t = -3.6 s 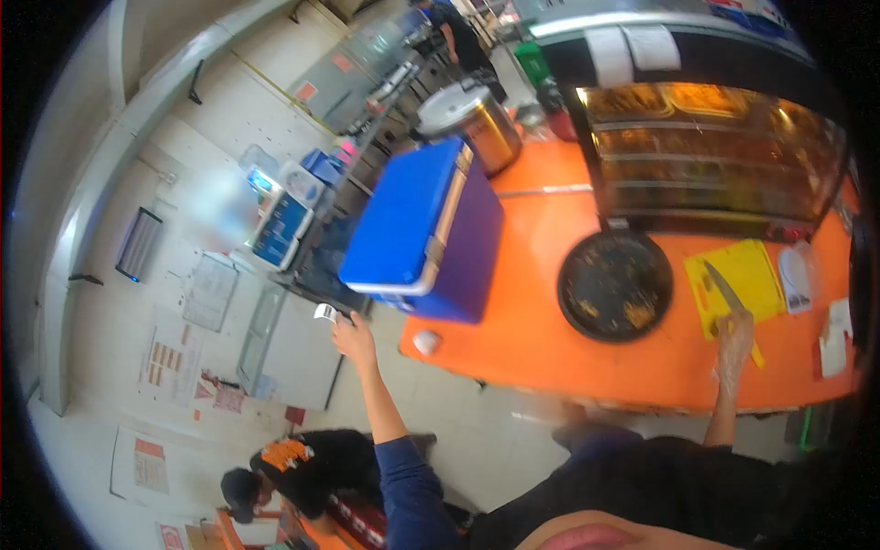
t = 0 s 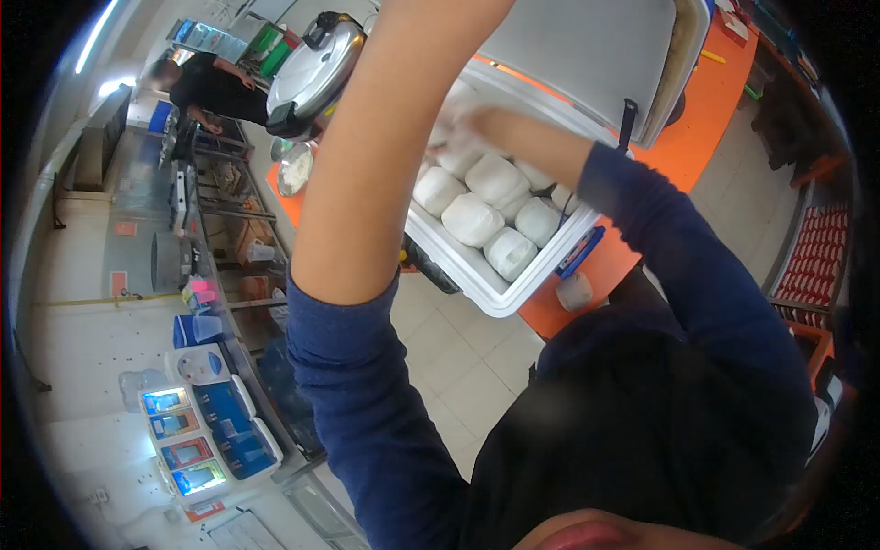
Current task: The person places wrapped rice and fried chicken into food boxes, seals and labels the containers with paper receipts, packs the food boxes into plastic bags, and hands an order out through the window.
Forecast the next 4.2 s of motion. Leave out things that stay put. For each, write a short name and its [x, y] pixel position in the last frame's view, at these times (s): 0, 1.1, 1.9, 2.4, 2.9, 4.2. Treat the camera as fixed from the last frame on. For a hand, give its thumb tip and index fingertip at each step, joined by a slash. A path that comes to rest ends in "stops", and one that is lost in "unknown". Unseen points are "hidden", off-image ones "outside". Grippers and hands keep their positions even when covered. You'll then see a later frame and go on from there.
white paper receipt: hidden [331, 175] [672, 110] [697, 21] [734, 33] [740, 48]
blue cooler lid: [591, 58] [464, 124] [431, 153] stops
wrapped rice ball: hidden [591, 286] [802, 188] [788, 102] [757, 42] [734, 31]
wrapped rice ball: hidden [622, 325] [830, 188] [807, 95] [768, 32] outside
left hand: outside [389, 160]/[400, 185] [684, 118]/[677, 108] [706, 35]/[691, 10] [742, 45]/[729, 24] [743, 55]/[732, 37]
right hand: [407, 134]/[398, 117] [633, 284]/[602, 280] [834, 182]/[816, 161] unknown

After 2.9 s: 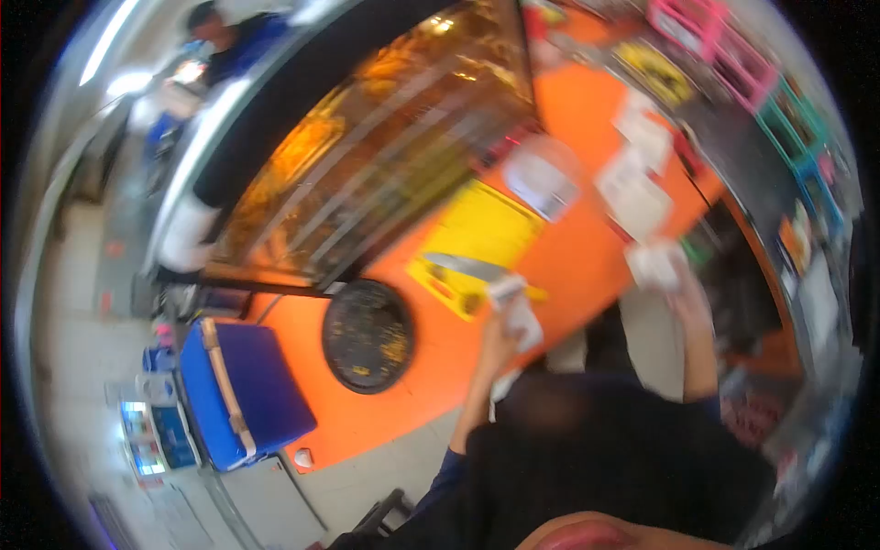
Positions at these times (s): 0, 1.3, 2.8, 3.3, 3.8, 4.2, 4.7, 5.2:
white paper receipt: [514, 308] [624, 255] [616, 244] stops
wrapped rice ball: [646, 264] [636, 218] stops
wrapped rice ball: [665, 267] [652, 139] hidden [654, 142] stops
sliding glass warmer door: [447, 117] [447, 117] hidden hidden [470, 122] [401, 128] [377, 147] [348, 171]
left hand: [521, 329]/[517, 290] [628, 263]/[615, 237] [614, 254]/[605, 229] unknown
right hand: [676, 254]/[660, 249] [658, 146]/[636, 131] [654, 137]/[654, 122] unknown

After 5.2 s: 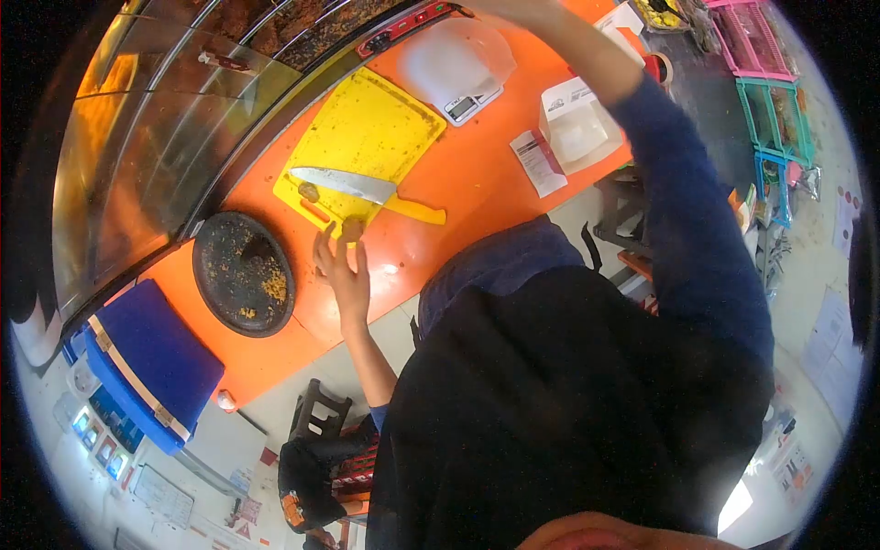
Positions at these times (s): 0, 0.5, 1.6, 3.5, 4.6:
white and red food box: [622, 30] [622, 30] [622, 30] [622, 30] [628, 50]
fried chicken piece: hidden [613, 152] hidden hidden [590, 133]
green sauce packet: hidden hidden hidden [722, 102] [582, 82]
left hand: [357, 240]/[348, 224] [405, 228]/[403, 213] [328, 210]/[320, 194] [740, 111]/[735, 102] [614, 51]/[617, 36]
right hand: outside [628, 155]/[617, 135] outside [769, 160]/[769, 159] [766, 165]/[766, 168]

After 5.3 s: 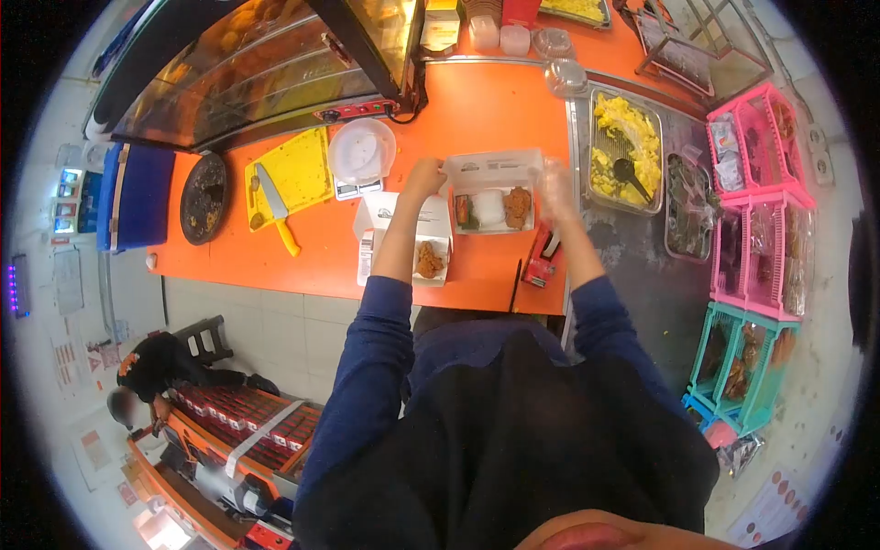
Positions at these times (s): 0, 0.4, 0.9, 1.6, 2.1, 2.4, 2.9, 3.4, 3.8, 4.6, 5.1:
white paper receipt: [367, 257] [367, 257] [367, 257] [367, 257] [367, 257] [367, 257] [361, 263] [328, 287] [323, 291] [328, 296] [319, 286]
wrapped rice ball: [488, 209] [502, 176] hidden hidden hidden hidden hidden hidden hidden hidden hidden
white and red food box: [492, 197] [508, 165] [509, 168] [505, 159] [613, 285] [599, 314] stops
fried chicken piece: [517, 206] [530, 175] hidden hidden hidden hidden hidden hidden hidden hidden hidden
green sauce packet: [465, 212] [478, 181] hidden hidden hidden hidden hidden hidden hidden hidden hidden
black serving spoon: [628, 175] [628, 175] [628, 175] [628, 175] [628, 175] [628, 175] [628, 175] [623, 155] [610, 119] [609, 160] [383, 255]
scrambled egg portion: hidden hidden hidden hidden hidden hidden hidden hidden hidden [609, 157] [483, 214]
left hand: [442, 175]/[440, 167] [463, 162]/[478, 142] [484, 177]/[489, 140] [498, 175]/[509, 127] [601, 290]/[641, 260] [588, 300]/[618, 289] [364, 259]/[351, 255] [333, 285]/[326, 285] [329, 290]/[320, 293] [330, 296]/[323, 298] [312, 288]/[310, 287]
right hand: [532, 165]/[546, 151] [548, 150]/[543, 143] [537, 167]/[543, 136] [526, 159]/[522, 123] [611, 295]/[646, 267] [596, 319]/[630, 300] [655, 225]/[662, 212] [631, 160]/[632, 152] [618, 127]/[630, 106] [596, 160]/[599, 160] [389, 269]/[389, 244]

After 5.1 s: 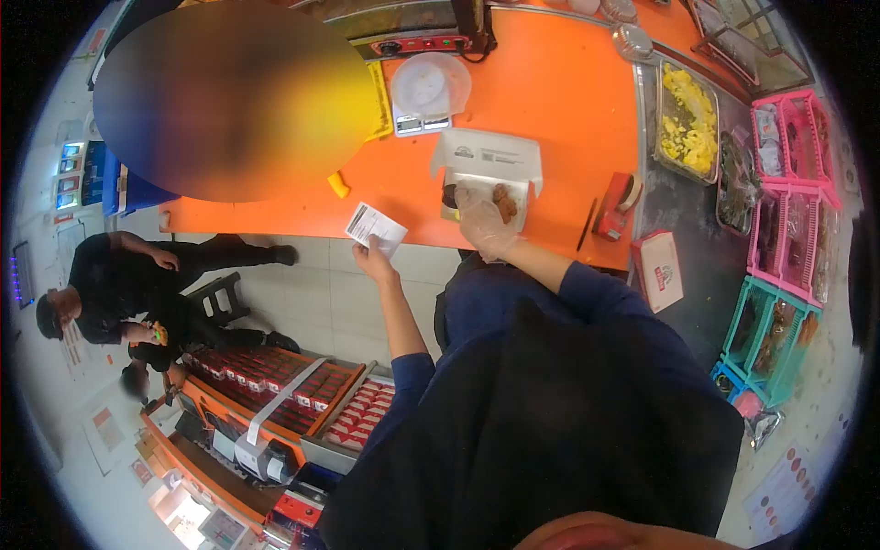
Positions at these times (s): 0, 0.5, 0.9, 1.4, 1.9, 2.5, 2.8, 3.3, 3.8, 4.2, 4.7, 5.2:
white paper receipt: [375, 230] [372, 202] [386, 170] [463, 125] [521, 116] [599, 131] [700, 177] [711, 181] [610, 151] [515, 234] [429, 269] [652, 253]
green sauce packet: hidden hidden hidden hidden [702, 170] [559, 207] [559, 207] [559, 207] hidden hidden hidden hidden
black serving spoon: [452, 197] [541, 168] [698, 147] [692, 137] stops
scrambled egg portion: [571, 160] [452, 207] stops
left hand: [371, 231]/[367, 231] [368, 201]/[355, 194] [385, 177]/[379, 155] [488, 155]/[441, 118] [547, 159]/[499, 101] [596, 174]/[579, 103] [682, 205]/[688, 146] [696, 216]/[698, 154] [609, 187]/[582, 120] [534, 280]/[504, 208] [491, 297]/[470, 256] [641, 303]/[651, 267]
right hand: [466, 210]/[468, 183] [538, 170]/[541, 171] [713, 156]/[723, 163] [739, 193]/[743, 194] [706, 153]/[694, 151] [651, 224]/[654, 215] [744, 311]/[744, 312] [751, 313]/[749, 312] [739, 296]/[740, 288] [500, 199]/[493, 193] [511, 194]/[512, 173] [659, 335]/[687, 318]

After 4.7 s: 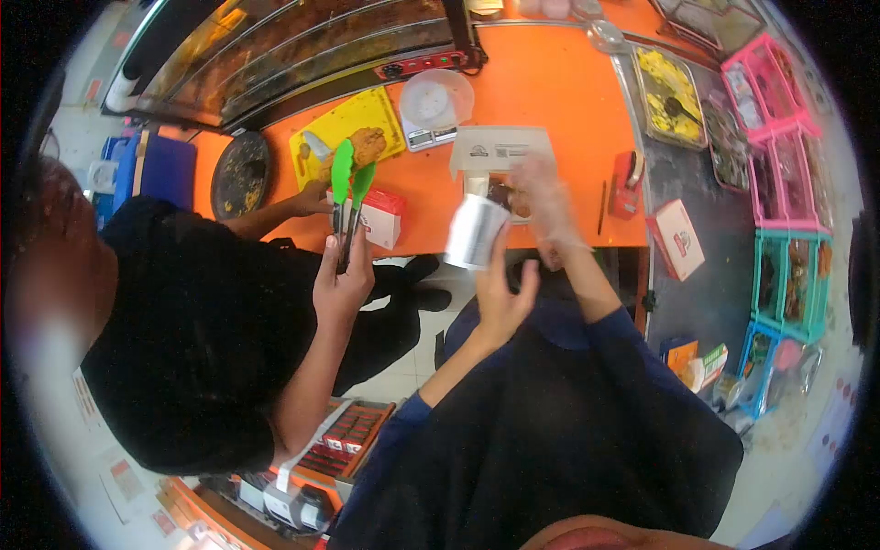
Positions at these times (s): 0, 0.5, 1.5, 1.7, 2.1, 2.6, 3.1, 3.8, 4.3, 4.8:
white paper receipt: [476, 232] [669, 191] [581, 192] [580, 189] stops
white and red food box: [502, 172] [502, 172] [502, 172] [502, 172] [502, 172] [502, 172] [502, 172] [502, 172] [504, 178] [507, 208]
scrambled egg portion: [473, 209] [473, 209] [473, 209] [473, 209] [473, 209] [473, 209] [473, 209] [473, 209] [473, 209] [480, 226]
black pen: [602, 208] [602, 208] [602, 208] [612, 184] [607, 186] [601, 196] [602, 197] [605, 198] [598, 198] [598, 198]
red tape dispenser: [627, 184] [627, 184] [627, 184] [635, 171] [639, 157] stops
left hand: [536, 261]/[512, 219] [673, 250]/[673, 209] [586, 217]/[580, 188] [590, 211]/[568, 180] [588, 207]/[562, 178] [589, 208]/[559, 177] unknown
right hand: [534, 169]/[529, 155] [700, 261]/[719, 242] [598, 217]/[594, 202] [603, 197]/[599, 185] [607, 180]/[604, 177] [577, 187]/[580, 189] [580, 185]/[583, 190] [593, 187]/[592, 182] [548, 160]/[548, 146] [552, 205]/[547, 189]

